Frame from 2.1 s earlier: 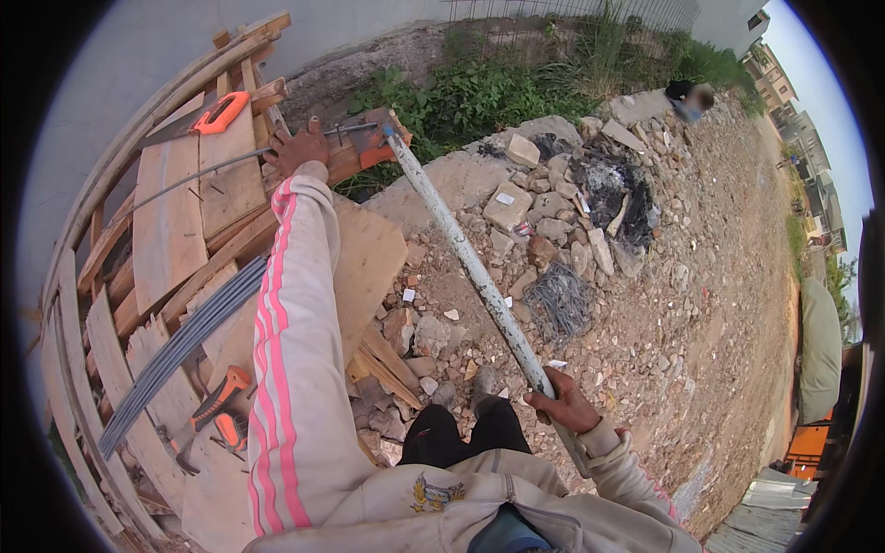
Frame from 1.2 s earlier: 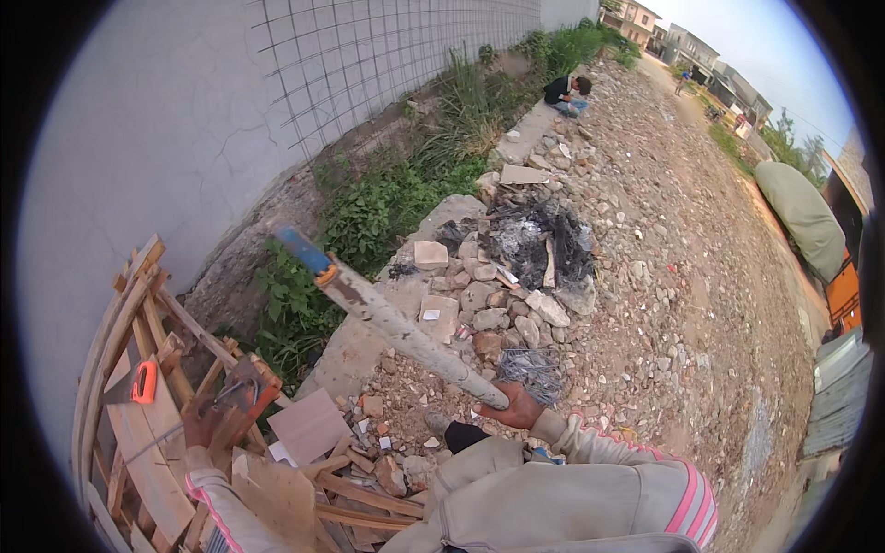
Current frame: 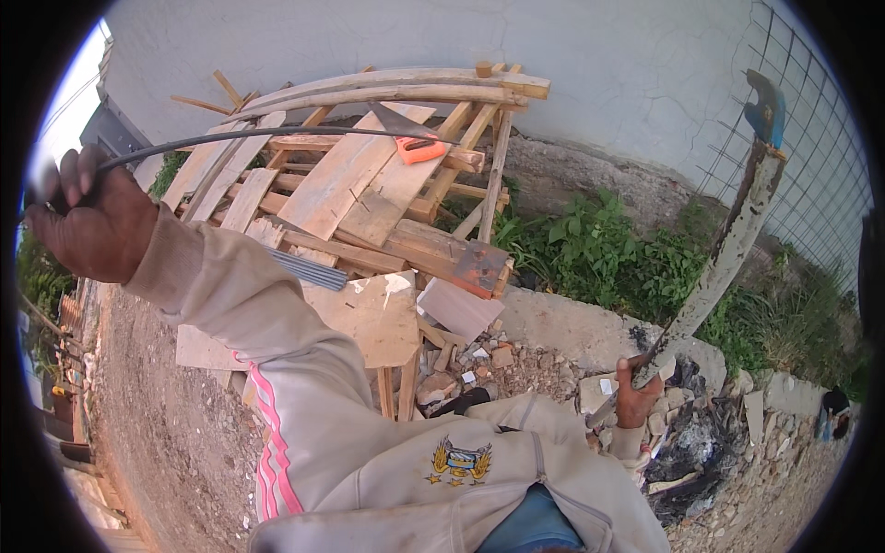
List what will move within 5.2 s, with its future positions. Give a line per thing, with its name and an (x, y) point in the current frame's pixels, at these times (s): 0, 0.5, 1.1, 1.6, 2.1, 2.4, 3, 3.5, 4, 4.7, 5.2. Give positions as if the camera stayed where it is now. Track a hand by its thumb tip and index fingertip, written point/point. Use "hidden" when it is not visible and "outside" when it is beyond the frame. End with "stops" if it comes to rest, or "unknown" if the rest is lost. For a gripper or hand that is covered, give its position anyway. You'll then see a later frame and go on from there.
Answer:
white pipe rebar bender with blue tip: (702, 297) (602, 256) (644, 275) (623, 257) (595, 264) (598, 265) (588, 262) (599, 259) (615, 290) (603, 250) (603, 258)
thin steel rebar rod with hooked end: (256, 131) (436, 242) (487, 251) (493, 260) (486, 267) (493, 268) (498, 272) (509, 288) (523, 291) (513, 294) (505, 295)
right hand: (623, 363)/(632, 365) (590, 351)/(602, 344) (622, 362)/(633, 363) (629, 334)/(641, 334) (608, 339)/(622, 342) (605, 345)/(619, 348) (614, 342)/(628, 341) (640, 335)/(652, 326) (670, 312)/(682, 303) (641, 229)/(637, 219) (646, 233)/(644, 226)

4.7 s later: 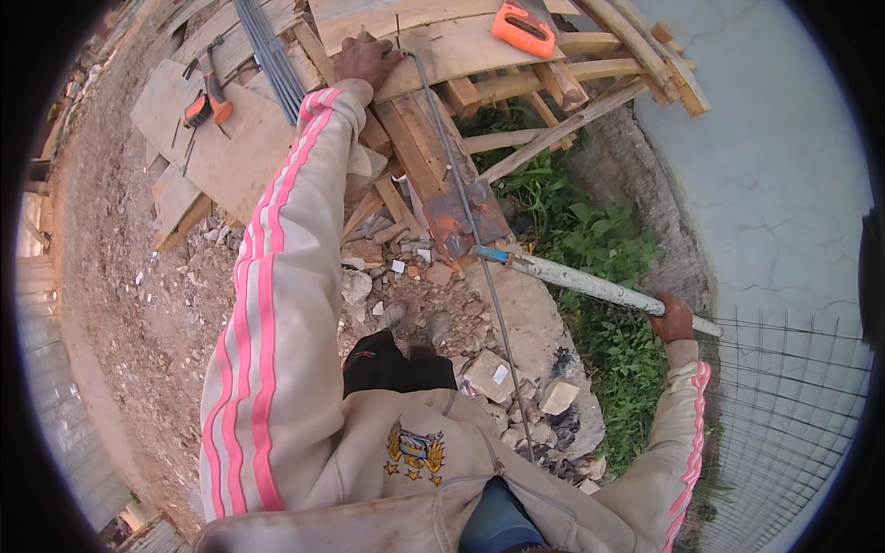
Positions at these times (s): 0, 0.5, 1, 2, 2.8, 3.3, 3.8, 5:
white pipe rebar bender with blue tip: (602, 289) (595, 297) (597, 305) (580, 342) (501, 415) (460, 422) (426, 420) (418, 405)
thin steel rebar rod with hooked end: (481, 254) (473, 248) (474, 244) (488, 250) (506, 252) (513, 244) (519, 238) (505, 250)
left hand: (401, 54)/(389, 48) (399, 57)/(389, 52) (408, 52)/(400, 53) (419, 56)/(418, 58) (441, 56)/(442, 57) (444, 52)/(445, 53) (448, 50)/(447, 51) (446, 58)/(445, 60)
right hand: (650, 311)/(656, 299) (650, 320)/(655, 313) (645, 333)/(654, 328) (614, 390)/(626, 385) (477, 462)/(495, 469) (425, 461)/(440, 474) (389, 451)/(400, 463) (372, 444)/(385, 457)

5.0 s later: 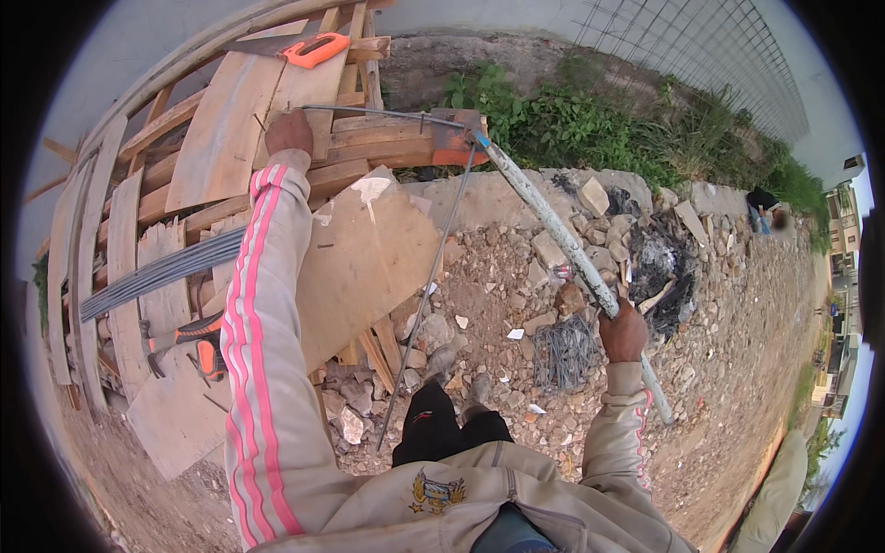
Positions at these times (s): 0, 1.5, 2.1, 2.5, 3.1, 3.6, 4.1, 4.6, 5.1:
white pipe rebar bender with blue tip: (578, 259) (574, 195) (591, 157) (557, 117) (532, 119) (527, 127) (575, 142) (555, 112) (529, 103)
thin steel rebar rod with hooked end: (474, 142) (495, 40) (447, 118) (430, 114) (430, 123) (422, 128) stops
left hand: (299, 116)/(297, 121) (333, 71)/(328, 61) (366, 211)/(365, 205) (386, 236)/(378, 228) (403, 217)/(392, 215) (411, 147)/(401, 144) (413, 153)/(403, 151) stops
right hand: (602, 312)/(617, 304) (516, 265)/(522, 263) (598, 222)/(606, 225) (584, 171)/(592, 171) (575, 168)/(580, 171) (576, 172)/(583, 170) (612, 154)/(614, 143) (585, 108)/(582, 94) (556, 86)/(546, 74)

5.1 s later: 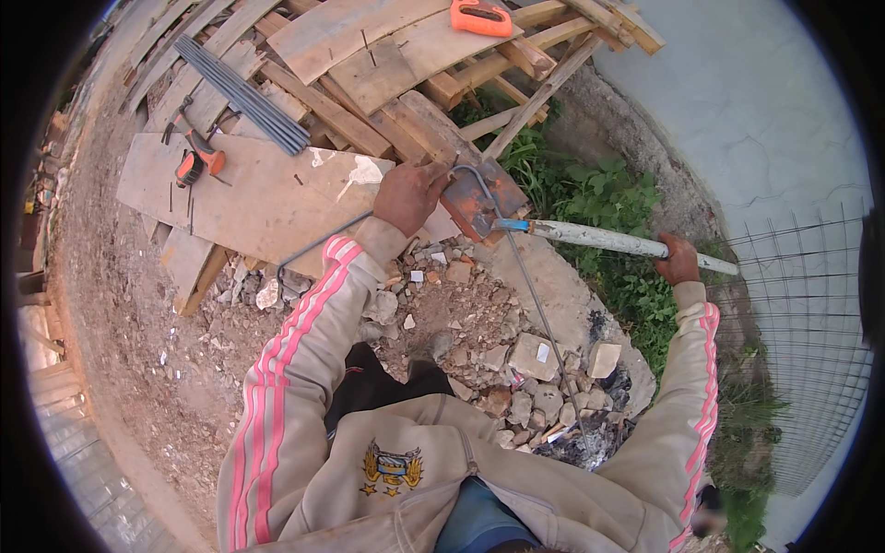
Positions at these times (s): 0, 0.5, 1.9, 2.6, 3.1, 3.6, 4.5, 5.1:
white pipe rebar bender with blue tip: (618, 242) (628, 245) (571, 367) (576, 362) (573, 375) (527, 398) (520, 410) (506, 427)
thin steel rebar rod with hooked end: (470, 169) (471, 168) (488, 160) (483, 164) (491, 166) (497, 165) (417, 198) (431, 202)
left hand: (444, 182)/(445, 169) (448, 178)/(448, 169) (467, 164)/(463, 158) (461, 167)/(456, 159) (462, 168)/(460, 158) (468, 159)/(470, 147) (306, 343)/(303, 287) (310, 307)/(325, 281)
right hand: (656, 255)/(659, 237) (663, 257)/(668, 244) (563, 390)/(583, 389) (574, 388)/(592, 385) (562, 454)/(578, 451) (503, 466)/(519, 468) (485, 462)/(510, 467) (471, 464)/(499, 471)

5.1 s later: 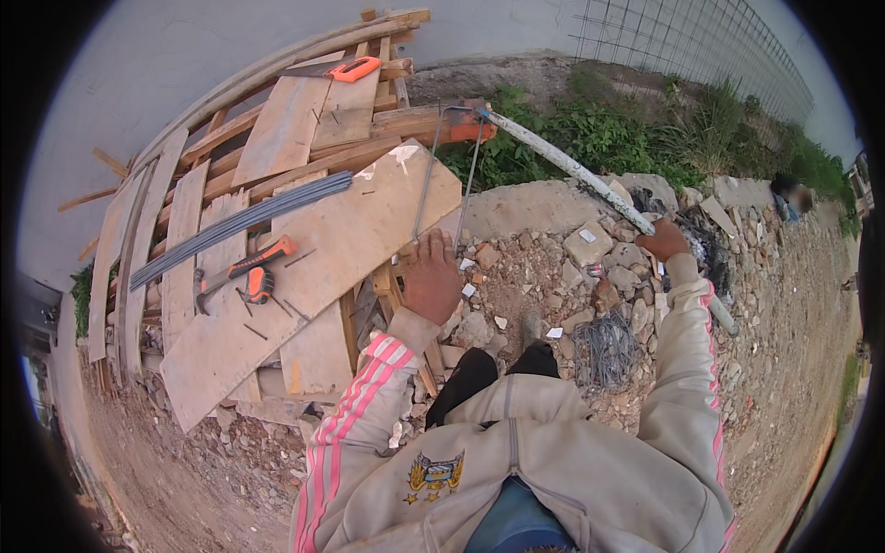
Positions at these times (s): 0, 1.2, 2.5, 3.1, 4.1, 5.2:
white pipe rebar bender with blue tip: (618, 203) (605, 188) (566, 177) (478, 84) (443, 99) (569, 112)
thin steel rebar rod with hooked end: (455, 108) (452, 101) (438, 31) (354, 96) (346, 114) (343, 118)
left hand: (451, 271)/(443, 235) (461, 275)/(436, 235) (462, 170)/(459, 166) (434, 137)/(432, 140) (384, 127)/(355, 123) (396, 128)/(346, 123)
right hand: (639, 242)/(653, 233) (633, 231)/(639, 213) (532, 239)/(532, 235) (513, 120)/(521, 124) (489, 129)/(496, 131) (589, 111)/(590, 104)

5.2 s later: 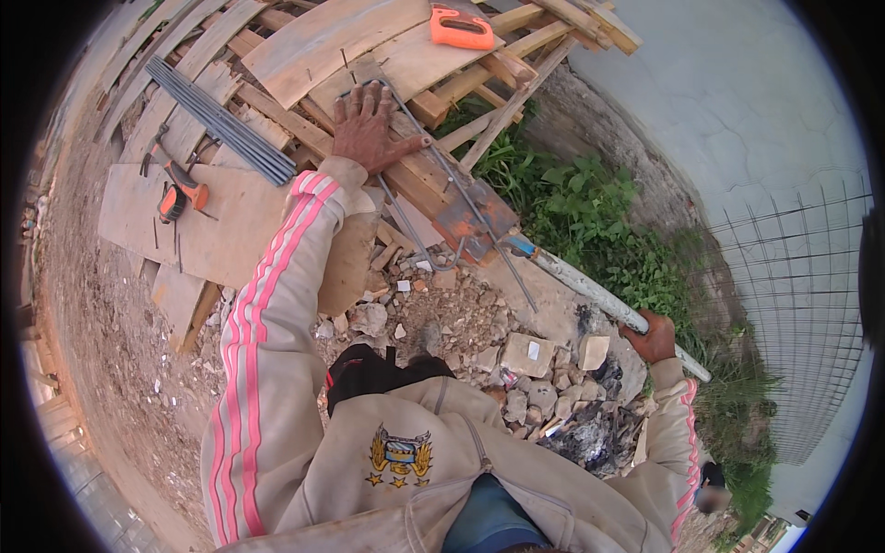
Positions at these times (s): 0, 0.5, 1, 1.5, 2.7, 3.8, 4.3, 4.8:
white pipe rebar bender with blue tip: (611, 303) (614, 257) (607, 265) (602, 300) (505, 393) (492, 405) (466, 420) (483, 407)
thin steel rebar rod with hooked end: (380, 80) (380, 82) hidden hidden (398, 83) (383, 91) (382, 95) (378, 88)
right hand: (624, 327)/(636, 321) (640, 264)/(648, 255) (632, 276)/(640, 262) (619, 321)/(630, 315) (493, 461)/(504, 467) (472, 463)/(483, 471) (443, 463)/(462, 467) (452, 459)/(467, 470)

